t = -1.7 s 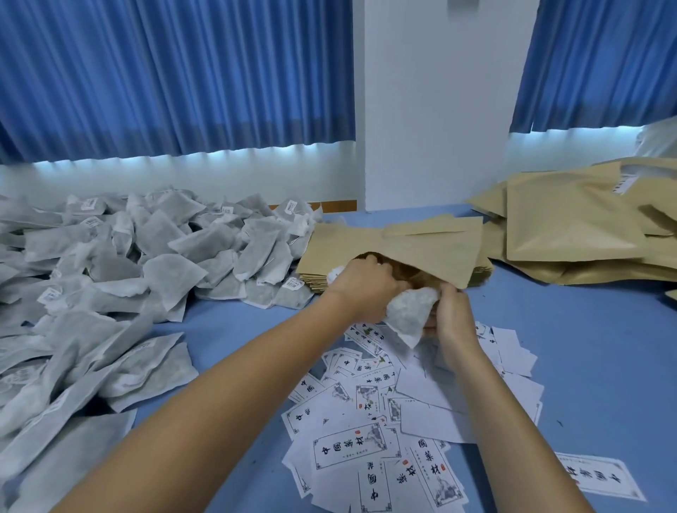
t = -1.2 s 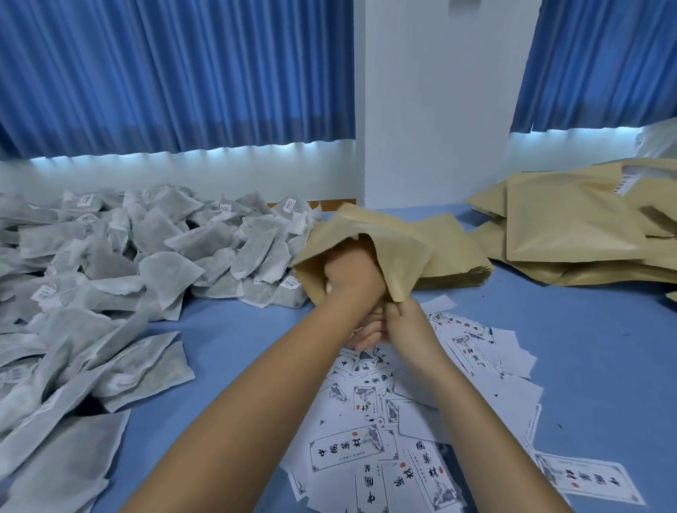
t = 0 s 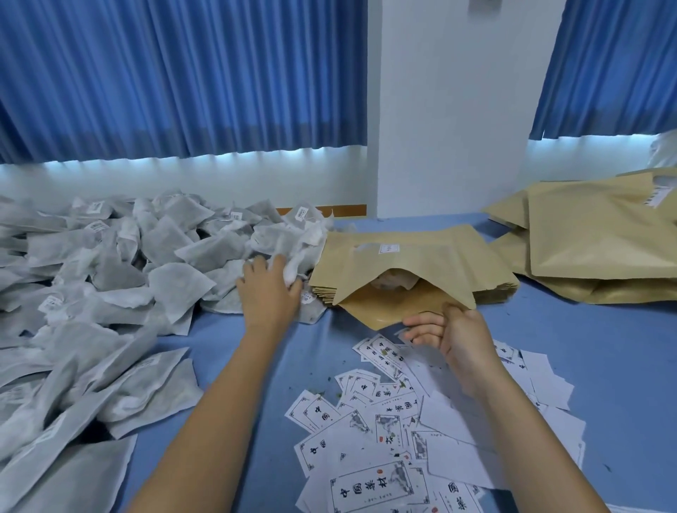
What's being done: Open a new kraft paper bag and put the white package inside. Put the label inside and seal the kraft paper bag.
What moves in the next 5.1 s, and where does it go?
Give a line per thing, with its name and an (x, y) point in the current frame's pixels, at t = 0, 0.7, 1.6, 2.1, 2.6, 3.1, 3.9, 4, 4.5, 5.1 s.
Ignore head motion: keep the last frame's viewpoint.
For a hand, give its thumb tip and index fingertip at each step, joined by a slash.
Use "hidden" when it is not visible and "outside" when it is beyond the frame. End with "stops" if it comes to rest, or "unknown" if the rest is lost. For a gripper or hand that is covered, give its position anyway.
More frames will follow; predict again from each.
kraft paper bag: (400, 273) (397, 275) (392, 277) (403, 273) (391, 270) (395, 275) (397, 289) (395, 287) (400, 293) (419, 292)
bunch of white sachets: (288, 258) (389, 345) (391, 297) (413, 304) hidden hidden hidden hidden hidden hidden
printed paper label: hidden hidden hidden (411, 291) (417, 296) (422, 302) hidden hidden hidden hidden
left hand: (293, 281)/(279, 270) (387, 367)/(404, 337) (453, 411)/(444, 388) (380, 312)/(389, 293) (399, 283)/(396, 281) (401, 318)/(403, 311) (381, 317)/(393, 333) (370, 319)/(374, 321) (386, 319)/(390, 325) (379, 332)/(379, 343)
right hand: (443, 306)/(410, 319) (433, 316)/(420, 319) (438, 319)/(428, 320) (450, 323)/(433, 308) (432, 330)/(429, 328) (443, 329)/(441, 319) (451, 312)/(442, 309) (450, 312)/(444, 313) (458, 320)/(460, 327) (456, 316)/(460, 316)

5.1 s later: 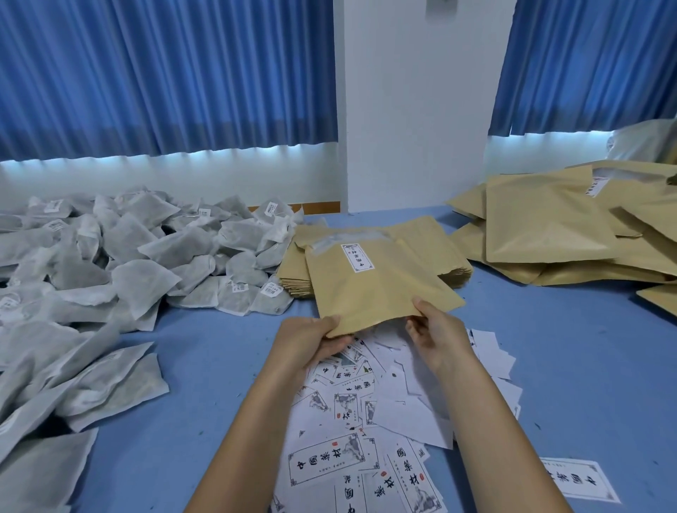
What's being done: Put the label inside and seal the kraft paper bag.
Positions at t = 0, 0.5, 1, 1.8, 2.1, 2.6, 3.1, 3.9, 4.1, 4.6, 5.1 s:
kraft paper bag: (376, 278) (382, 280) (381, 281) (379, 281) (378, 282) (376, 278) (359, 273) (358, 265) (355, 270) (340, 278) (326, 286)
left hand: (338, 317)/(339, 328) (357, 320)/(359, 334) (352, 319)/(355, 332) (347, 320)/(350, 327) (347, 318)/(350, 327) (372, 314)/(329, 256) (354, 316)/(350, 314) (354, 314)/(347, 316) (356, 320)/(350, 323) (350, 318)/(348, 294) (302, 331)/(324, 303)
right hand: (411, 300)/(414, 300) (358, 321)/(359, 319) (368, 315)/(376, 309) (397, 305)/(410, 302) (404, 304)/(415, 302) (393, 302)/(398, 301) (385, 314)/(377, 295) (395, 310)/(383, 298) (396, 309)/(382, 300) (371, 323)/(361, 311) (353, 337)/(345, 324)

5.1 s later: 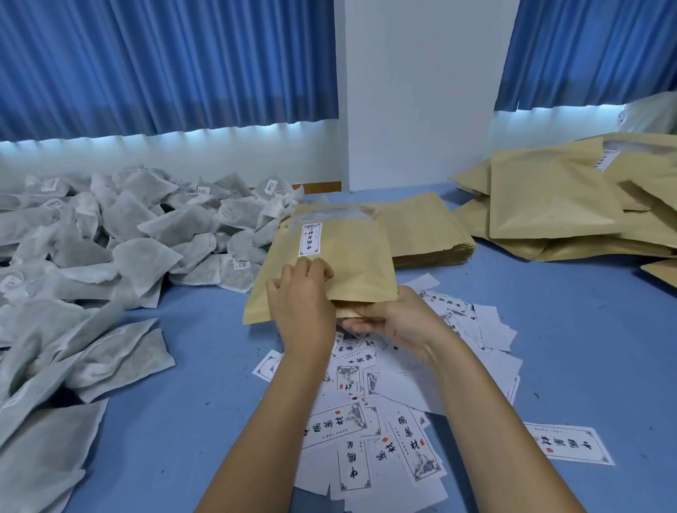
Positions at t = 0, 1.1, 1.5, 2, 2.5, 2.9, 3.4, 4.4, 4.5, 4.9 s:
kraft paper bag: (328, 261) (341, 258) (341, 258) (350, 260) (352, 264) (358, 262) (355, 255) (386, 255) (381, 256) (359, 252)
left hand: (304, 305)/(325, 278) (353, 290)/(345, 286) (353, 287)/(346, 284) (360, 292)/(357, 286) (359, 294)/(357, 290) (353, 293)/(357, 295) (324, 282)/(332, 283) (334, 279)/(349, 299) (326, 278)/(339, 301) (301, 285)/(306, 302)
right hand: (355, 311)/(347, 298) (399, 292)/(398, 297) (379, 292)/(387, 292) (372, 289)/(378, 277) (364, 293)/(371, 281) (356, 294)/(362, 284) (389, 278)/(389, 274) (391, 278)/(396, 274) (411, 275)/(414, 275) (436, 277)/(430, 285)

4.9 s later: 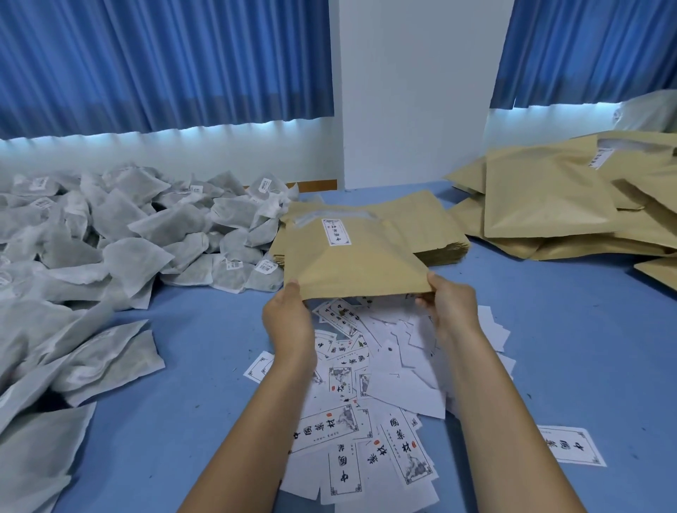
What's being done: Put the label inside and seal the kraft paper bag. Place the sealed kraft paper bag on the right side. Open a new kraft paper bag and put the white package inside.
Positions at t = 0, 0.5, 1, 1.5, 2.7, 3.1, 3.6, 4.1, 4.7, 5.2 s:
kraft paper bag: (351, 252) (432, 232) outside outside (593, 256) stops
kraft paper bag: hidden (371, 224) (371, 224) (371, 224) (365, 247) (356, 243) (352, 244) (348, 241) (355, 243) (374, 195)
left hand: (293, 285)/(298, 303) (373, 264)/(383, 266) (580, 263)/(576, 262) (653, 216)/(637, 191) (353, 302)/(355, 275) (347, 292)/(347, 276) (333, 290)/(339, 279) (330, 287)/(334, 282) (329, 288)/(349, 262) (300, 194)/(328, 175)
right hand: (429, 276)/(423, 285) (483, 285)/(470, 284) outside (658, 230)/(653, 217) (364, 272)/(348, 267) (347, 274)/(334, 278) (331, 291)/(324, 276) (344, 284)/(326, 285) (361, 274)/(353, 279) (398, 266)/(381, 247)

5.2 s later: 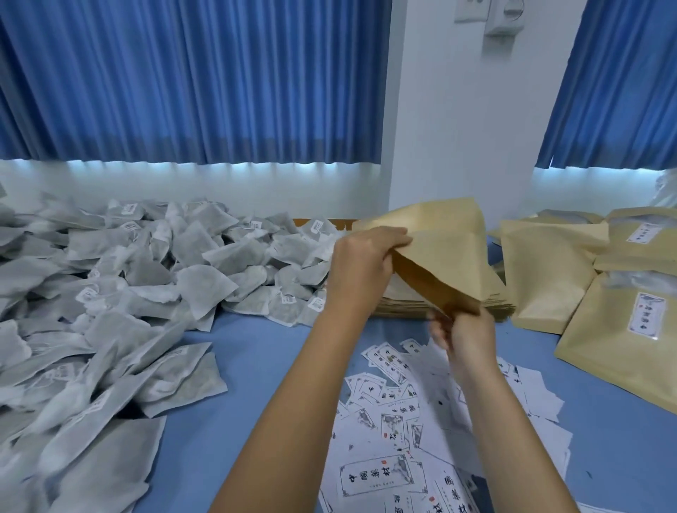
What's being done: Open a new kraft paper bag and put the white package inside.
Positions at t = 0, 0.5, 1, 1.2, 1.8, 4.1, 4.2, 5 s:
kraft paper bag: (436, 254) (400, 234) (397, 246) (392, 246) (413, 302) (423, 296) (404, 292) (410, 307)
bunch of white sachets: hidden hidden hidden (314, 309) (291, 363) (431, 340) (427, 322) (407, 323)
left hand: (376, 250)/(403, 236) (324, 232)/(324, 226) (319, 260)/(313, 255) (323, 275)/(314, 277) (341, 336)/(308, 319) (410, 341)/(406, 319) (402, 318)/(397, 311) (297, 306)/(290, 296)
right hand: (453, 322)/(439, 302) (419, 272)/(416, 257) (409, 278)/(406, 265) (408, 279)/(405, 267) (428, 339)/(426, 333) (428, 353)/(426, 347) (420, 349)/(416, 351) (423, 356)/(417, 353)

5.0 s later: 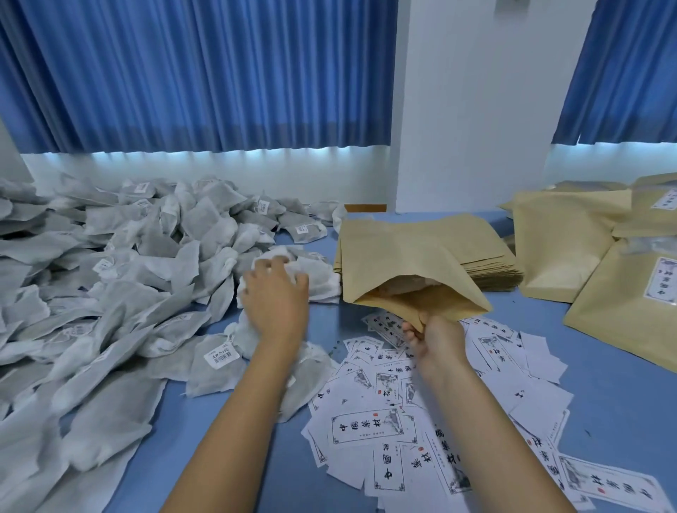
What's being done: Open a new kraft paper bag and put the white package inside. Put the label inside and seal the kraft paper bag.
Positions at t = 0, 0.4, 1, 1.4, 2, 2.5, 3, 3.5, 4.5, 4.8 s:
kraft paper bag: (407, 270) (409, 270) (401, 260) (412, 252) (404, 262) (403, 266) (407, 259) (391, 258) (403, 270) (399, 271)
bunch of white sachets: (270, 275) (284, 267) (346, 324) (398, 297) (424, 276) (422, 282) (426, 277) hidden hidden hidden
printed paper label: hidden hidden hidden hidden hidden (391, 367) (444, 308) hidden hidden hidden
left hand: (294, 269)/(289, 260) (287, 285)/(284, 266) (382, 294)/(393, 296) (403, 281)/(396, 272) (440, 327)/(433, 328) (398, 381)/(393, 367) (408, 293)/(422, 292) (427, 278)/(419, 284) (393, 296)/(398, 305) (382, 303)/(383, 309)
right hand: (421, 319)/(414, 315) (418, 320)/(412, 313) (413, 319)/(409, 309) (406, 312)/(401, 289) (431, 316)/(434, 308) (428, 313)/(426, 305) (427, 309)/(418, 314) (425, 305)/(429, 314) (432, 304)/(429, 300) (452, 310)/(450, 316)

